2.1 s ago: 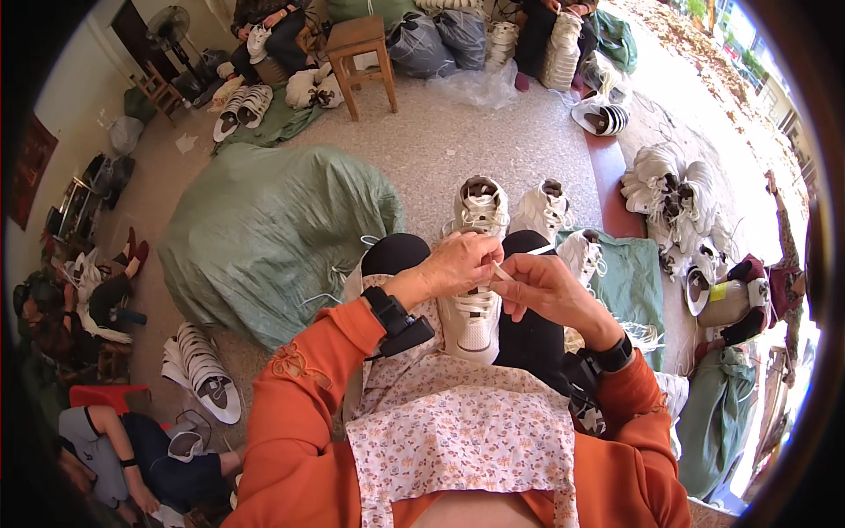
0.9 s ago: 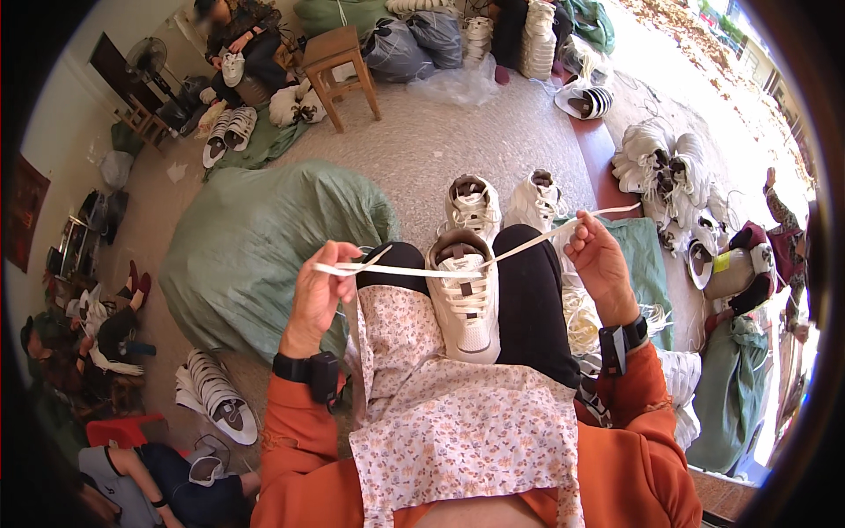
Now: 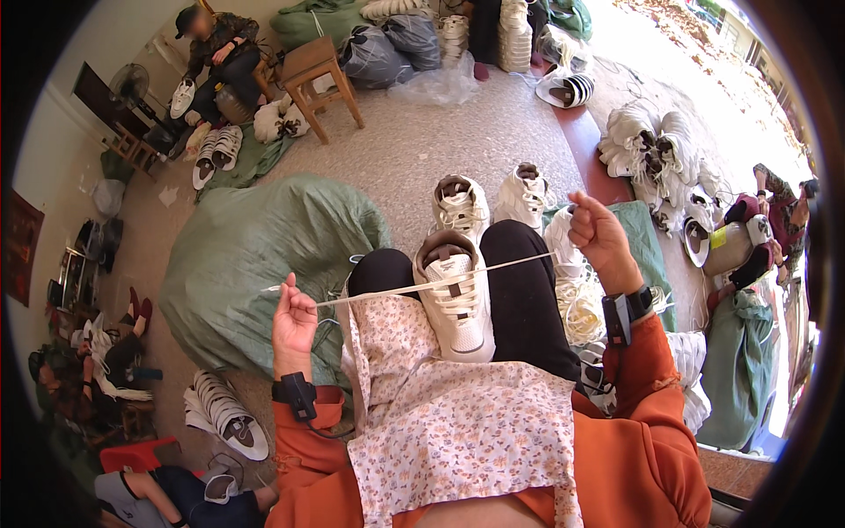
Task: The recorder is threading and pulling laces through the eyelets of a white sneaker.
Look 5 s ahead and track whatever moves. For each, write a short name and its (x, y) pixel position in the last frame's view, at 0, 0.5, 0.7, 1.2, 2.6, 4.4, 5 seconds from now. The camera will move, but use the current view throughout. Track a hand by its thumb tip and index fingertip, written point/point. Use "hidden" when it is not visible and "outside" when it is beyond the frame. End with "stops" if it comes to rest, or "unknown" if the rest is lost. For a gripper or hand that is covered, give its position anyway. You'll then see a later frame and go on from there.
left hand: (277, 283)/(289, 273) (382, 282)/(393, 291) (408, 283)/(412, 289) (419, 290)/(418, 295) (433, 294)/(427, 261) (429, 277)/(429, 270) (461, 271)/(462, 264)
right hand: (583, 193)/(573, 195) (493, 273)/(490, 278) (496, 271)/(492, 279) (487, 265)/(485, 258) (443, 271)/(445, 270) (482, 257)/(483, 256) (488, 275)/(489, 279)

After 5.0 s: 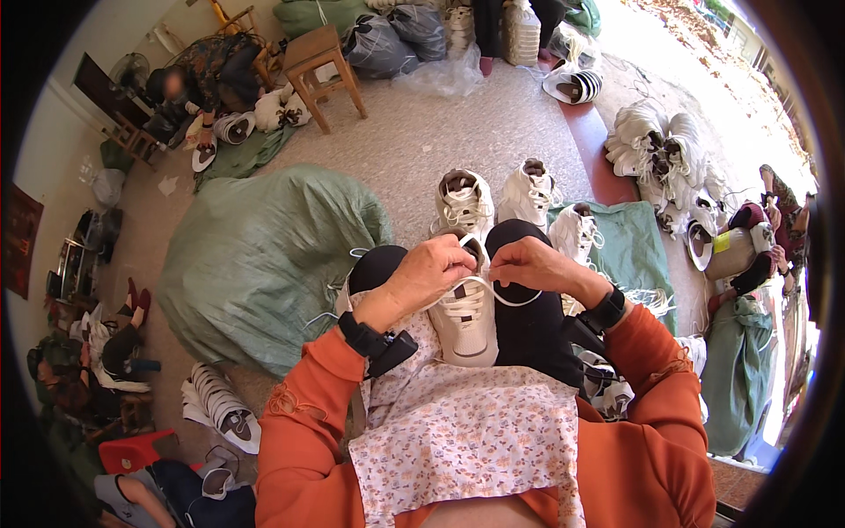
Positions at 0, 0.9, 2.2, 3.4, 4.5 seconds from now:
left hand: (467, 270)/(468, 263) (395, 281)/(408, 249) (442, 298)/(437, 283) (442, 270)/(429, 297) (446, 300)/(443, 286)
right hand: (494, 275)/(495, 279) (509, 262)/(497, 255) (463, 258)/(451, 247) (465, 266)/(468, 256) (489, 298)/(483, 288)

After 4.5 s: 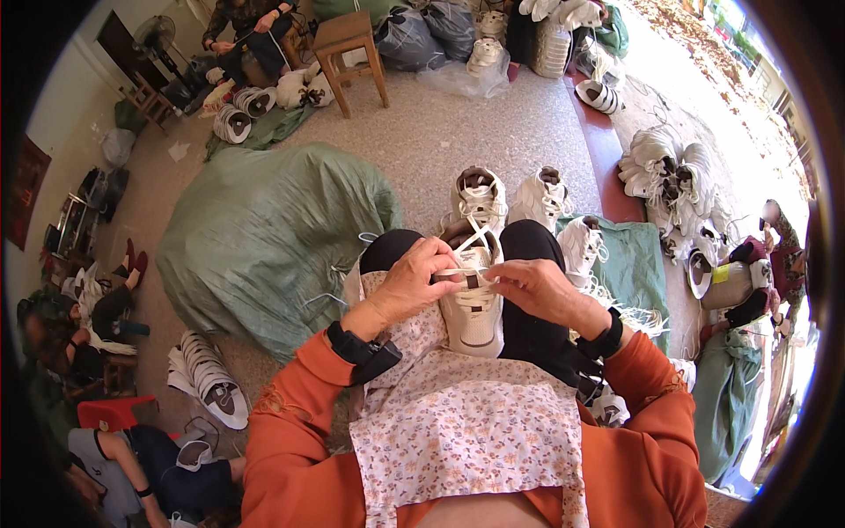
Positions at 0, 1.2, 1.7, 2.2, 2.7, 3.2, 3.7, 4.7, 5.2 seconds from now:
left hand: (456, 290)/(454, 276) (453, 308)/(454, 284) (456, 303)/(455, 269) (452, 295)/(452, 275) (449, 308)/(446, 286) (453, 315)/(442, 297) (458, 293)/(448, 288) (451, 300)/(437, 292) (451, 301)/(448, 282)
right hand: (499, 292)/(493, 282) (488, 290)/(487, 276) (505, 298)/(504, 287) (499, 275)/(502, 266) (500, 286)/(508, 269) (500, 293)/(487, 275) (504, 292)/(503, 276) (498, 292)/(500, 271) (499, 290)/(502, 270)

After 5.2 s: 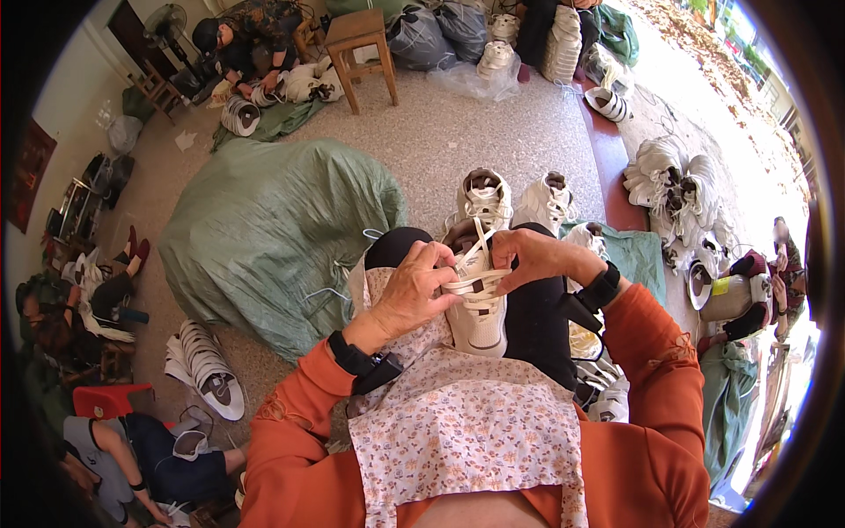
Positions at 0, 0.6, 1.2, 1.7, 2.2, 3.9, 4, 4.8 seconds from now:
white sneaker upper: (477, 290) (479, 291) (477, 289) (471, 286) (453, 267) (450, 313) (448, 318) hidden
white shoelace: (475, 276) (478, 275) (478, 272) (471, 271) (434, 257) hidden hidden hidden
unlaced white sneaker upper: hidden hidden hidden hidden (490, 313) (496, 273) (486, 270) (471, 295)
left hand: (453, 300)/(452, 282) (464, 303)/(454, 289) (467, 296)/(456, 278) (470, 255)/(461, 243) (429, 248)/(433, 235) (483, 251)/(482, 242) (468, 240)/(469, 231) (473, 234)/(469, 223)

